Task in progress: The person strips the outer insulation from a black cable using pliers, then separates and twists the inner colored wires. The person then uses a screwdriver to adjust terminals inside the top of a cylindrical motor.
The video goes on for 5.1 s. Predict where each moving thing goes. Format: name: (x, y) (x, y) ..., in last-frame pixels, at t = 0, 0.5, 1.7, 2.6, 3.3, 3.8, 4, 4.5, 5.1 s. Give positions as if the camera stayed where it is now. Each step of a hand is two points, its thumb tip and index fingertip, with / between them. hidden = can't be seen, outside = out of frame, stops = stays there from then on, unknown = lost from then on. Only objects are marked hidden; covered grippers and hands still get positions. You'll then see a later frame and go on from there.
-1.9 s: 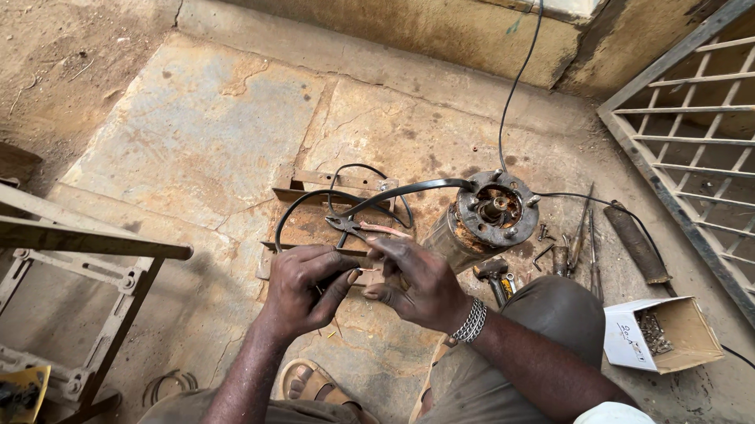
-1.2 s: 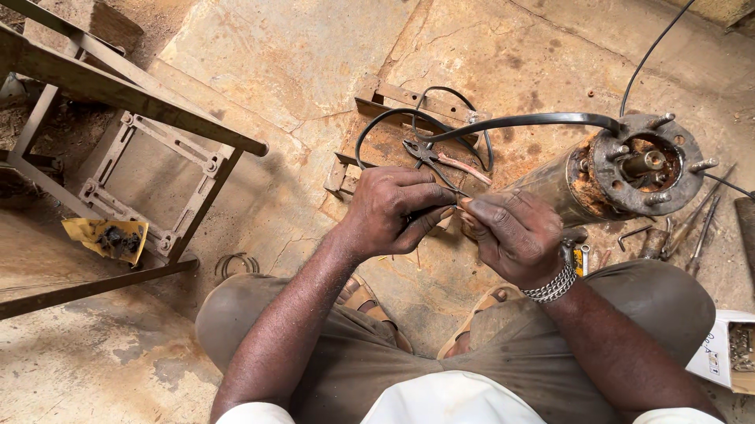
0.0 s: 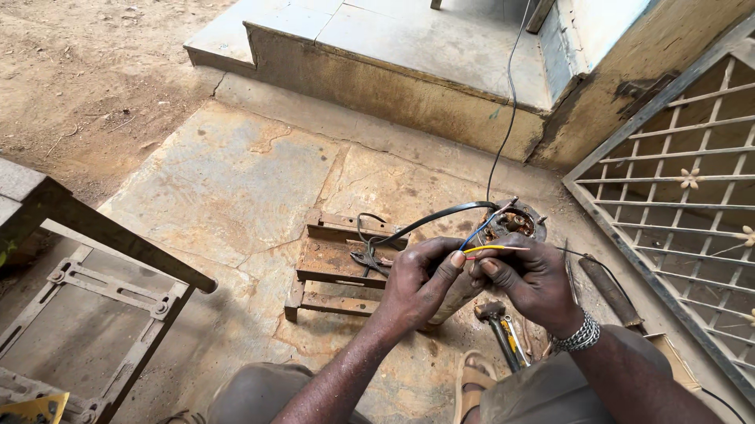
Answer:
left hand: (461, 255)/(463, 241) (422, 271)/(420, 261) (422, 288)/(416, 285) (418, 299)/(420, 290) (419, 301)/(422, 289) (430, 294)/(431, 279) (430, 287)/(435, 274) (428, 297)/(435, 284) (433, 310)/(434, 300)
right hand: (485, 266)/(479, 260) (439, 284)/(461, 225) (428, 294)/(441, 287) (422, 307)/(434, 297) (420, 307)/(431, 295) (434, 294)/(442, 285) (440, 283)/(447, 278) (441, 286)/(443, 286) (445, 291)/(443, 297)

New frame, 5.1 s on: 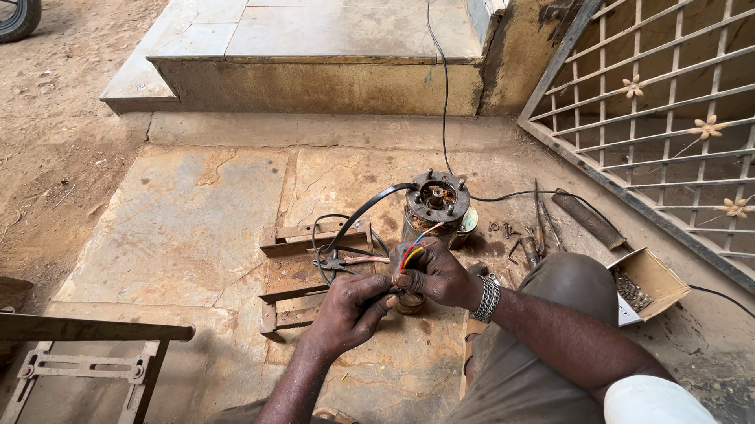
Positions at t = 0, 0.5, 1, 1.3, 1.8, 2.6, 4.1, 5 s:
black cable with colored wire ends: (339, 236) (340, 233) (339, 233) (339, 233) (338, 233) (340, 233) (339, 233) (293, 237)
left hand: (395, 300)/(395, 289) (396, 299)/(393, 290) (396, 300)/(391, 293) (396, 301)/(395, 290) (395, 301)/(395, 291) (396, 300)/(394, 292) (396, 302)/(397, 291) (239, 232)/(241, 223)
right hand: (399, 279)/(402, 284) (395, 280)/(399, 284) (391, 281)/(398, 282) (390, 282)/(397, 283) (386, 287)/(396, 287) (387, 286)/(399, 287) (389, 287)/(398, 289) (601, 69)/outside

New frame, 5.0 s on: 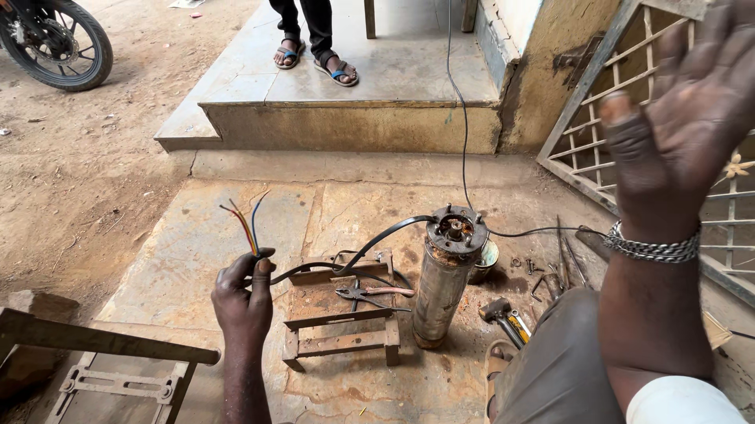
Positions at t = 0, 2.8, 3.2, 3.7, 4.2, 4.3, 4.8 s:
black cable with colored wire ends: (319, 265) (330, 261) (347, 273) (352, 272) (365, 254) stops
left hand: (270, 259)/(272, 251) (273, 263)/(276, 260) (297, 270)/(260, 236) (351, 333)/(360, 308) (340, 282)/(334, 270) (339, 278)/(332, 267) (321, 279)/(331, 258)
right hand: (606, 116)/(735, 33) (514, 269)/(482, 220) (446, 244)/(464, 198) (501, 307)/(479, 255) (472, 236)/(456, 174) (447, 227)/(438, 171) (410, 246)/(412, 219)

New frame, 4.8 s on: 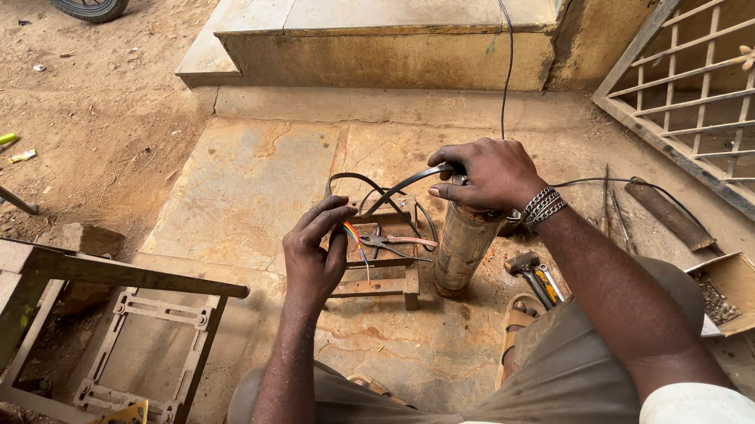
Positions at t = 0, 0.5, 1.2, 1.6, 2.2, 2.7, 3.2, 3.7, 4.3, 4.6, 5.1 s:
black cable with colored wire ends: (380, 200) (389, 198) (374, 211) (380, 206) (391, 196) (385, 211) (380, 216) stops
left hand: (338, 226)/(348, 206) (368, 225)/(371, 204) (361, 222)/(366, 207) (366, 216)/(367, 203) (378, 210)/(375, 196) (372, 212)/(363, 211) (356, 208)/(350, 208) (357, 209)/(350, 208) (347, 210)/(341, 202) stops
right hand: (433, 195)/(438, 166) (441, 167)/(442, 156) (449, 163)/(450, 155) (460, 157)/(460, 147) (458, 157)/(458, 149) (455, 159)/(457, 152) (452, 162)/(454, 153) (452, 162)/(454, 153) (492, 128)/(491, 122) (506, 184)/(493, 163) (501, 183)/(504, 171)

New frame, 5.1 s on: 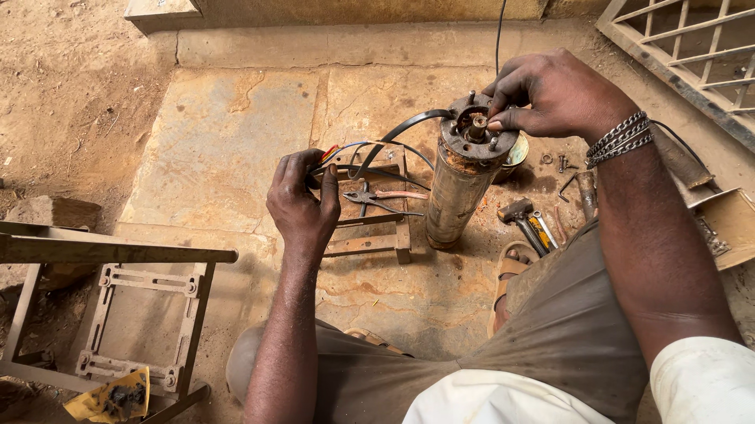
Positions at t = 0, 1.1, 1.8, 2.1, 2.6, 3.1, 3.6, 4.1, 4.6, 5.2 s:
black cable with colored wire ends: (361, 170) (323, 172) stops
yellow-handled flat blade tool: (539, 232) (539, 232) (536, 231) (535, 233) (579, 99) (617, 165) (612, 163) (616, 162) (633, 163) (565, 180)
left hand: (331, 167)/(321, 156) (242, 190)/(221, 184) (375, 176)/(361, 147) (394, 173)/(379, 145) (449, 181)/(432, 127) (476, 126)/(478, 102) (462, 125)/(468, 100) (459, 126)/(470, 99) (451, 137)/(474, 111) (456, 138)/(473, 115)
right hand: (495, 127)/(498, 113) (536, 220)/(539, 210) (531, 250)/(545, 237) (528, 252)/(564, 239) (562, 106)/(559, 103) (551, 178)/(578, 168) (534, 173)/(559, 165) (535, 171)/(554, 161) (547, 170)/(562, 160) (494, 189)/(514, 177)

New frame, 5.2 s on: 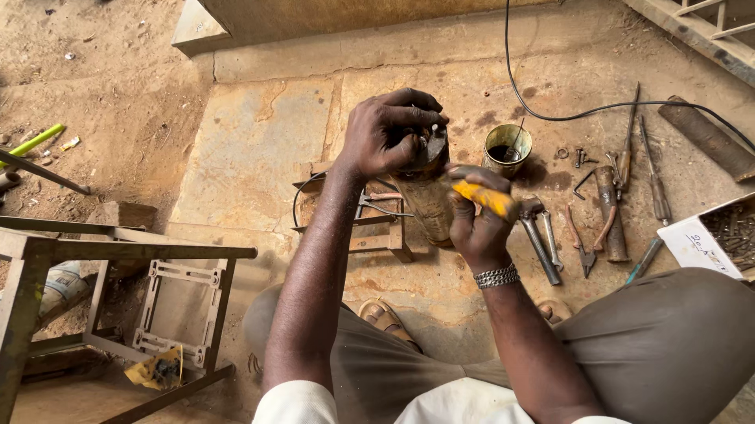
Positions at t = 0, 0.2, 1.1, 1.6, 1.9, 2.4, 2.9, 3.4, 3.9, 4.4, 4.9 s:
yellow-handled flat blade tool: (477, 193) (492, 226) (496, 192) (490, 189) (539, 171) (543, 162) (571, 171) (541, 176) (540, 182) (533, 163) (542, 182)
left hand: (416, 146)/(439, 121) (420, 143)/(441, 117) (423, 138)/(442, 114) (418, 141)/(433, 88) (440, 133)/(399, 85) (431, 157)/(423, 117) (434, 161)/(432, 129) (425, 162)/(423, 132) (418, 167)/(416, 143) (403, 168)/(401, 148) (397, 163)/(400, 142)
right hand: (458, 194)/(475, 182) (463, 204)/(487, 200) (483, 187)/(508, 176) (471, 189)/(492, 177) (513, 162)/(544, 149) (526, 157)/(553, 148) (533, 161)/(548, 148) (509, 168)/(522, 156) (509, 171)/(521, 159) (502, 156)/(513, 145) (508, 173)/(523, 163)

